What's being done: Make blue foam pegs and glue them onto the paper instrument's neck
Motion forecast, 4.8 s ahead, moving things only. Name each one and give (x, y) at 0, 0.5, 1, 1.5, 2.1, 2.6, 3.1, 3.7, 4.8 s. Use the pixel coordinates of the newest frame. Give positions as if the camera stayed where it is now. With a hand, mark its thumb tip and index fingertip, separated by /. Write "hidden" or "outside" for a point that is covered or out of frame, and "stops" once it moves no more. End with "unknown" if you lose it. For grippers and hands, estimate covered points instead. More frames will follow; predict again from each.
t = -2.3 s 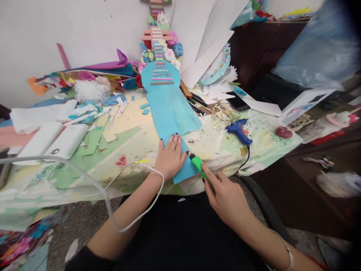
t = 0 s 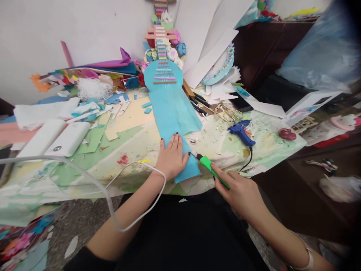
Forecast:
green utility knife: (208, 164) (207, 163) (205, 160) (202, 159) (209, 157) (209, 159) (204, 154) (210, 150) hidden
right hand: (218, 178)/(212, 164) (217, 175)/(211, 162) (214, 173)/(209, 161) (213, 173)/(207, 160) (221, 170)/(215, 159) (222, 173)/(215, 160) (213, 167)/(207, 155) (222, 163)/(216, 152) (210, 124)/(209, 125)

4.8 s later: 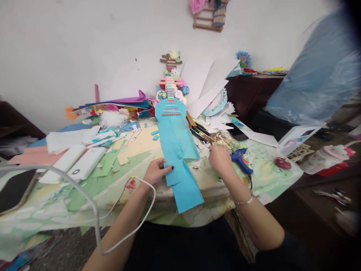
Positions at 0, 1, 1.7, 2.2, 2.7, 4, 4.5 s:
long blue paper sheet: (180, 153) (177, 161) (174, 156) (195, 124) (208, 122) (204, 124) (204, 124)
small blue paper square: (173, 174) (169, 175) (169, 174) (167, 164) (156, 149) (163, 154) (166, 159)
small white foam rectangle: hidden hidden hidden (165, 145) (165, 145) (173, 128) (161, 146)
left hand: (175, 167)/(169, 167) (169, 168)/(166, 168) (168, 170)/(165, 169) (163, 165)/(161, 167) (152, 149)/(155, 156) (162, 145)/(162, 144) (158, 144)/(158, 142)
right hand: (210, 152)/(210, 153) (162, 135)/(164, 132) (173, 134)/(176, 132) (203, 102)/(205, 101) (205, 115)/(208, 113) (179, 132)/(177, 129) (166, 149)/(164, 147)

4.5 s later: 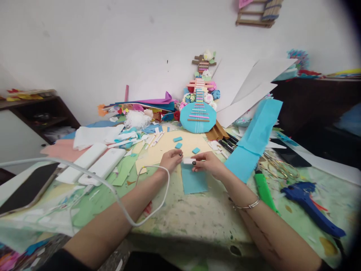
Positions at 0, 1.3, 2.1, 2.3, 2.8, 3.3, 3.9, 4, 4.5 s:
small white foam rectangle: (188, 161) (182, 162) (189, 165) (190, 165) (192, 158) (192, 159) (200, 167) (201, 171) (200, 185)
blue hot glue gun: (307, 202) (307, 202) (307, 202) (307, 202) (305, 198) (324, 201) outside outside (240, 226)
left hand: (184, 156)/(184, 153) (187, 169)/(192, 158) (190, 167)/(191, 163) (188, 166)/(191, 164) (191, 162)/(192, 159) (193, 158)/(192, 156) (197, 167)/(198, 163) (197, 171)/(199, 165) (197, 186)/(202, 180)
right hand: (193, 164)/(189, 161) (186, 165)/(184, 166) (327, 204)/(318, 200) (355, 223)/(350, 205) (304, 207)/(313, 207) (328, 216)/(330, 212) outside (348, 257)/(330, 246) (222, 230)/(222, 230)

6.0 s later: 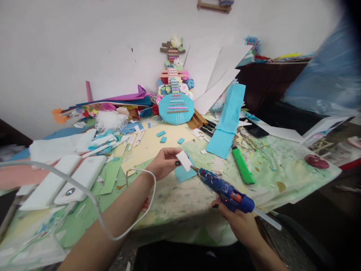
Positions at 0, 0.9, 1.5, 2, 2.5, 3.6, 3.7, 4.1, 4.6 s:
small white foam rectangle: (184, 160) (191, 176) (191, 172) (190, 172) (187, 169) (188, 170) (188, 170) (185, 165) (184, 164)
left hand: (181, 164)/(184, 156) (189, 178)/(191, 170) (189, 177)/(191, 172) (189, 178)/(191, 173) (185, 172)/(188, 166) (186, 176)/(189, 168) (186, 175)/(189, 168) (182, 169)/(185, 162) (180, 167)/(184, 160)

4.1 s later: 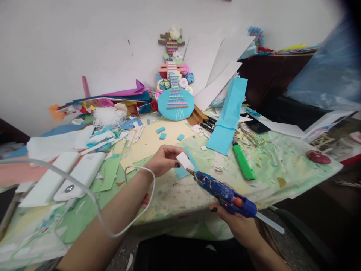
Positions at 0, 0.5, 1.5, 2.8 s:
small white foam rectangle: (185, 162) (183, 160) (185, 160) (189, 174)
left hand: (181, 165)/(185, 159) (180, 164)/(184, 157) (181, 164)/(183, 156) (187, 178)/(190, 170)

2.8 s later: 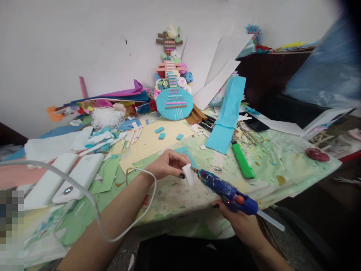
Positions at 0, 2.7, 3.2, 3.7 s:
small white foam rectangle: (188, 174) (187, 168) stops
left hand: (186, 178)/(189, 170) (185, 171)/(188, 165) (182, 168)/(186, 161) (182, 169)/(188, 165)

